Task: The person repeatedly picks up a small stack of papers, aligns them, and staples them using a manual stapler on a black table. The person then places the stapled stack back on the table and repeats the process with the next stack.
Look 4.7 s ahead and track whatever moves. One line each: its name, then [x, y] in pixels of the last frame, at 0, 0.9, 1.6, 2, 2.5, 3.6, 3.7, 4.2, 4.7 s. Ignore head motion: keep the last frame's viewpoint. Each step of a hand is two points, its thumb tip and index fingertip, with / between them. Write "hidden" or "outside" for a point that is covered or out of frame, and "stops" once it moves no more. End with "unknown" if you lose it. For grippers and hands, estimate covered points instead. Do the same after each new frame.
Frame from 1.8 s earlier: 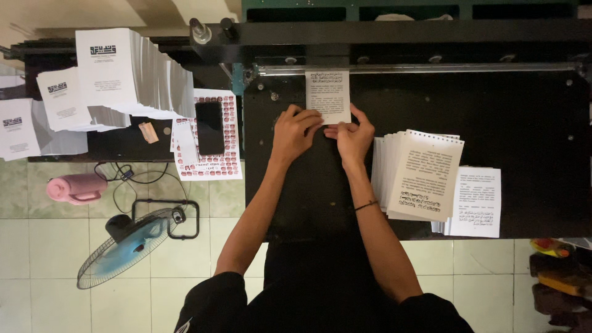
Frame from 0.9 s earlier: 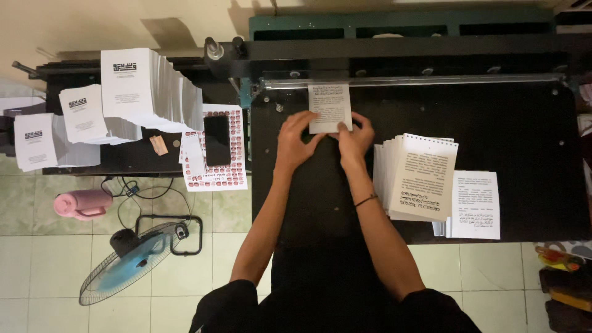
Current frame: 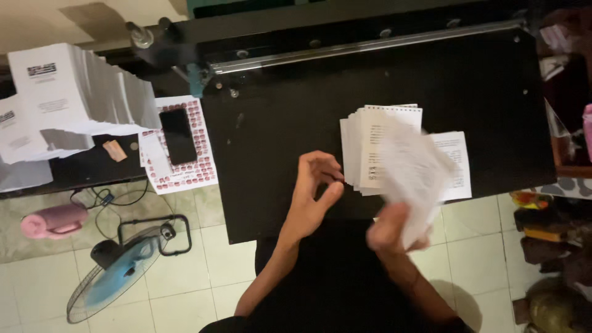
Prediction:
small stack of printed pages with Arabic lines: [413, 174] [390, 147] stops
small stack of printed pages with paragraphs: [451, 165] [451, 165] [451, 165] [445, 162] [444, 160] [299, 176] [301, 179] [294, 107] [285, 85]
left hand: [343, 188]/[330, 164] [318, 143]/[303, 124] [310, 142]/[299, 132] [312, 140]/[300, 131] [312, 142]/[301, 132] [300, 181]/[297, 178] [298, 181]/[295, 179] [288, 127]/[277, 120] [283, 120]/[285, 114]
right hand: [392, 209]/[409, 200] [444, 171]/[448, 167] [423, 173]/[436, 170] [435, 171]/[438, 171] [430, 179]/[439, 167] [302, 179]/[303, 174] [304, 179]/[305, 177] [308, 132]/[320, 115] [299, 100]/[307, 86]

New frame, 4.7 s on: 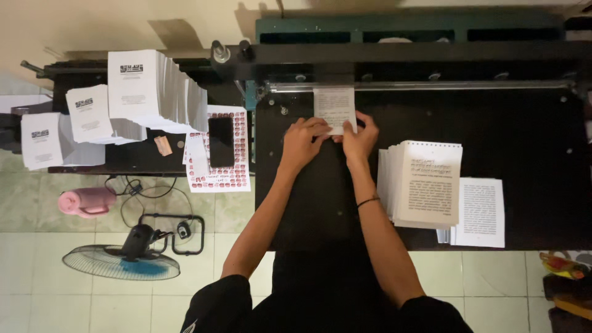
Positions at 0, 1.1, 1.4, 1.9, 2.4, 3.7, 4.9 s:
small stack of printed pages with paragraphs: [335, 110] [335, 111] [334, 112] [333, 141] [367, 183] [567, 209] [506, 173]
left hand: [328, 141]/[331, 136] [328, 145]/[331, 137] [327, 144]/[330, 135] [328, 150]/[310, 133] [362, 196]/[363, 183] [354, 179]/[347, 172] [407, 200]/[401, 169]
right hand: [345, 126]/[354, 114] [346, 139]/[357, 116] [344, 135]/[357, 115] [346, 173]/[354, 162] [371, 223]/[383, 195] [575, 258]/[574, 259] [541, 218]/[537, 199]

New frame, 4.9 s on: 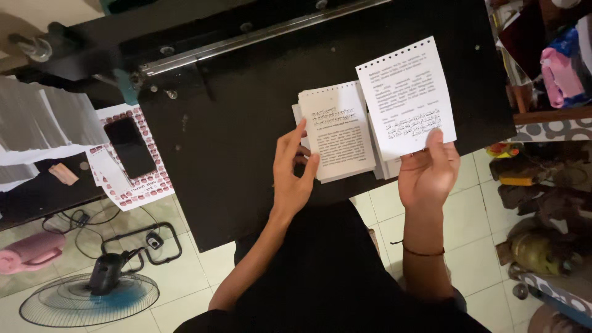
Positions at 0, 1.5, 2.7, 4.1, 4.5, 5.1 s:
small stack of printed pages with paragraphs: [406, 98] [341, 133] stops
small stack of densely printed pages: hidden [403, 136] [316, 221] [241, 103] [234, 90] [230, 78]
left hand: [316, 159]/[301, 127] [264, 136]/[254, 124] [300, 228]/[297, 220] [237, 118]/[226, 115] [230, 125]/[212, 109] [232, 117]/[231, 110]
right hand: [442, 137]/[438, 117] [388, 151]/[396, 143] [311, 228]/[328, 213] [250, 127]/[264, 104] [246, 102]/[256, 80] [245, 92]/[251, 68]

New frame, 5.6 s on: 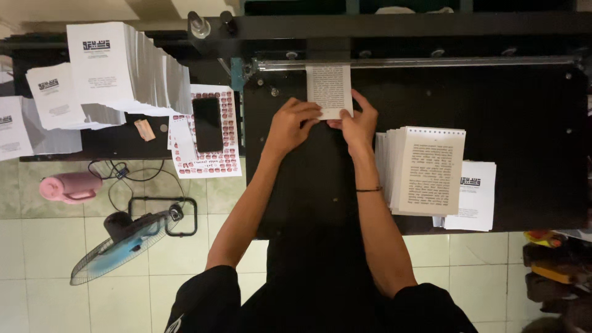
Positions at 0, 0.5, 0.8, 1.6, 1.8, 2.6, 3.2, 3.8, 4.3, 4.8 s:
small stack of densely printed pages: [329, 92] [329, 91] [329, 91] [329, 91] [328, 90] [329, 91] [346, 166] [338, 224] [474, 182] [430, 170]
left hand: [318, 125]/[320, 121] [318, 125]/[320, 122] [319, 126]/[320, 123] [321, 127]/[323, 122] [323, 127]/[324, 121] [325, 127]/[322, 113] [340, 185]/[335, 171] [335, 224]/[320, 197] [387, 221]/[375, 166] [411, 177]/[390, 137]
right hand: [345, 114]/[355, 92] [345, 116]/[356, 92] [344, 115]/[355, 92] [343, 115]/[353, 92] [344, 114]/[354, 91] [340, 113]/[355, 95] [352, 203]/[365, 189] [363, 257]/[346, 255] [470, 227]/[504, 209] [468, 204]/[488, 179]

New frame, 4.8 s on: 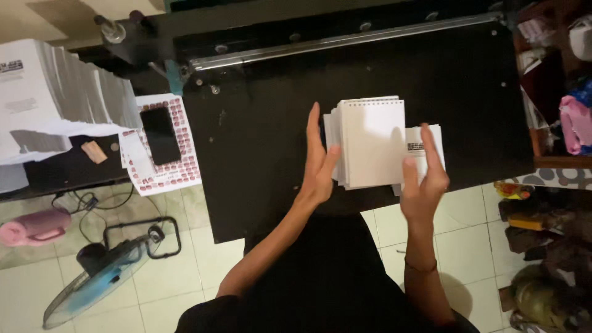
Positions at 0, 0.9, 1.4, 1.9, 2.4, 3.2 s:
small stack of pages with black logo cover: [425, 157] [425, 157] [425, 157] [422, 155] [422, 154] [341, 209]
left hand: [339, 147]/[320, 113] [300, 135]/[289, 123] [298, 134]/[286, 124] [298, 135]/[287, 124] [300, 134]/[288, 124] [370, 248]/[347, 192]
right hand: [401, 166]/[417, 139] [406, 185]/[414, 165] [408, 185]/[415, 166] [406, 173]/[416, 165] [409, 168]/[418, 164] [365, 207]/[398, 204]

